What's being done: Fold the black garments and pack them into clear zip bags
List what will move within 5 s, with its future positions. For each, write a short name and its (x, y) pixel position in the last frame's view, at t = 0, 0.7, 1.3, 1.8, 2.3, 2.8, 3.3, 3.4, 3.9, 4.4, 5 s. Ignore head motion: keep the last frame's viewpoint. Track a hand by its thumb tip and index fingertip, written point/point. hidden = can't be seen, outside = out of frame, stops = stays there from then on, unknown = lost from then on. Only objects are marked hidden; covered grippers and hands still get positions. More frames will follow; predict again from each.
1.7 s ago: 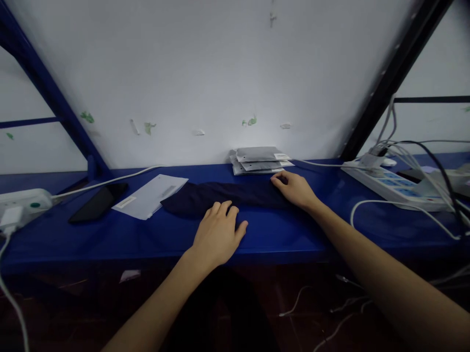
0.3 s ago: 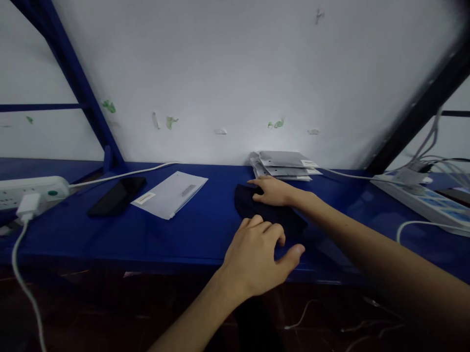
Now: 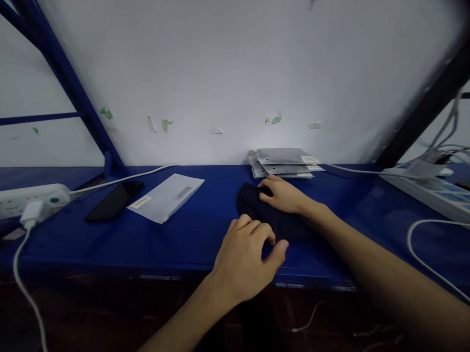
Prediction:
dark navy garment: (269, 214) (269, 214) (266, 207) (247, 210) (239, 207) (230, 198) (229, 198) (231, 199) (228, 198) (223, 198) (227, 196)
frosted zip bag with white label: (167, 198) (182, 189) (224, 186) (221, 186) (219, 180) (224, 178) (217, 180) (217, 180) (216, 180) (224, 182) (228, 185)
left hand: (285, 240)/(274, 250) (186, 204)/(186, 204) (232, 199)/(228, 202) (227, 198)/(229, 202) (228, 189)/(227, 193) (216, 196)/(215, 199) (219, 202)/(219, 205) (218, 201)/(218, 204) (220, 202)/(221, 205) (204, 192)/(212, 192) (207, 197)/(210, 193)
right hand: (260, 193)/(257, 187) (263, 193)/(258, 191) (266, 184)/(255, 177) (246, 191)/(239, 189) (235, 203)/(229, 205) (236, 192)/(232, 190) (230, 183)/(225, 187) (232, 185)/(230, 191) (231, 197)/(225, 195) (244, 192)/(239, 182) (245, 197)/(244, 188)

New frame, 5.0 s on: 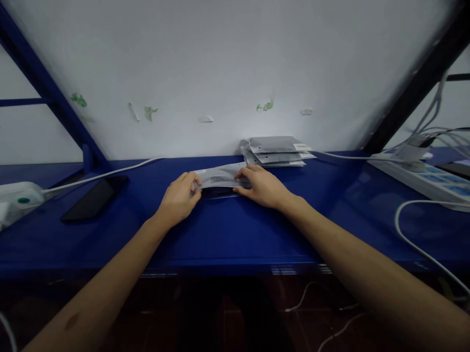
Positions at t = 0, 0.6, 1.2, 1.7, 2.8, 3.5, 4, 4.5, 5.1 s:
dark navy garment: (218, 190) (224, 190) (229, 187) hidden hidden hidden hidden hidden hidden
frosted zip bag with white label: (219, 178) (222, 181) (224, 178) (221, 177) (163, 181) (166, 171) (168, 164) stops
frosted zip bag with white label: (276, 144) (276, 144) (276, 144) (276, 144) (276, 144) (276, 144) (276, 144) (269, 144) (254, 149)
left hand: (198, 192)/(200, 187) (211, 200)/(208, 190) (203, 194)/(207, 194) (207, 188)/(210, 193) (188, 173)/(166, 180) unknown
right hand: (236, 190)/(236, 181) (242, 185)/(240, 178) (246, 179)/(241, 169) (219, 188)/(222, 189) (248, 175)/(243, 174) (241, 176)/(236, 176) (246, 173)/(241, 173) (284, 145)/(281, 139) (279, 153)/(278, 149)

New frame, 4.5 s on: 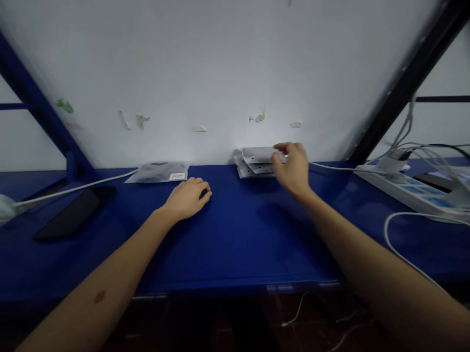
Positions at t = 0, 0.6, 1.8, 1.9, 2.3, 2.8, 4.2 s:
frosted zip bag with white label: (262, 154) (247, 158) (228, 217) (229, 219) (230, 220) (207, 204) (216, 216)
black garment: hidden hidden (229, 217) (231, 219) (232, 220) (210, 206) (221, 220)
left hand: (210, 193)/(209, 195) (209, 190)/(209, 192) (246, 218)/(243, 195) (247, 220)/(244, 195) (249, 215)/(242, 193) (214, 190)/(214, 186) (230, 202)/(230, 187)
right hand: (277, 155)/(274, 149) (273, 164)/(271, 159) (243, 181)/(247, 190) (243, 181)/(247, 190) (242, 188)/(247, 194) (234, 206)/(240, 211) (239, 193)/(239, 193)

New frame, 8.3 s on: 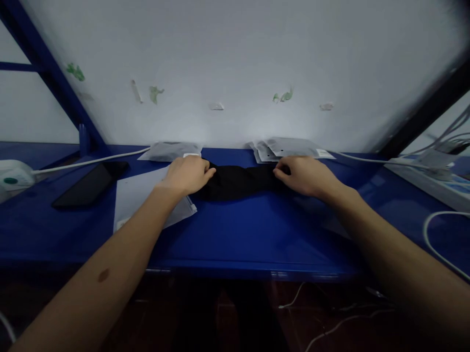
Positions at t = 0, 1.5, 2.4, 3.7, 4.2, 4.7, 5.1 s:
black garment: (239, 182) (242, 180) (253, 194) (257, 208) (257, 203) (256, 202) (255, 207)
left hand: (215, 169)/(206, 177) (197, 168)/(196, 171) (198, 202)/(192, 216) (189, 207)/(185, 219) (230, 191)/(230, 185) (223, 149)/(225, 146) (227, 170)/(226, 170)
right hand: (276, 169)/(277, 173) (293, 171)/(290, 172) (331, 219)/(323, 209) (348, 218)/(344, 225) (303, 192)/(296, 188) (309, 143)/(302, 141) (283, 171)/(281, 173)

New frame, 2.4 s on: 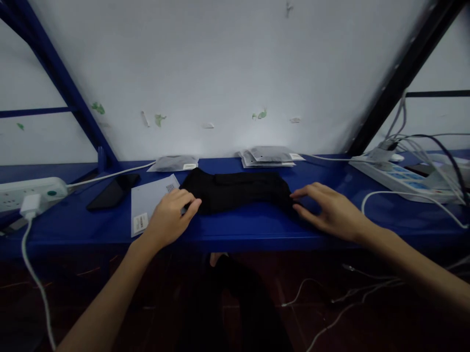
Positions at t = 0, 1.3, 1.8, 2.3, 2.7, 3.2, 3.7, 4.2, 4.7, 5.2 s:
black garment: (236, 191) (240, 200) (244, 200) (241, 198) (244, 204) stops
left hand: (197, 199)/(193, 210) (191, 203)/(188, 213) (222, 192)/(223, 188) (215, 160)/(217, 158) (220, 176)/(219, 177) stops
right hand: (296, 206)/(291, 199) (305, 203)/(306, 209) (280, 189)/(276, 187) (278, 151)/(275, 150) (266, 174)/(265, 176) (269, 174)/(269, 176) (275, 166)/(274, 170) stops

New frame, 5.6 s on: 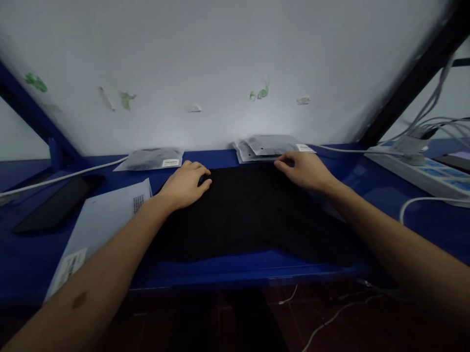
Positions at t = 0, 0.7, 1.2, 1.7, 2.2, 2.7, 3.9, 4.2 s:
left hand: (210, 180)/(210, 176) (207, 169)/(207, 168) (203, 167)/(203, 162) (216, 173)/(215, 176) (211, 185)/(210, 187) (209, 181)/(208, 183) (198, 197)/(200, 195) (167, 250)/(171, 244)
right hand: (277, 163)/(275, 167) (273, 165)/(277, 168) (280, 158)/(276, 150) (282, 157)/(276, 169) (270, 171)/(271, 175) (272, 168)/(272, 173) (286, 177)/(285, 181) (321, 243)/(310, 236)

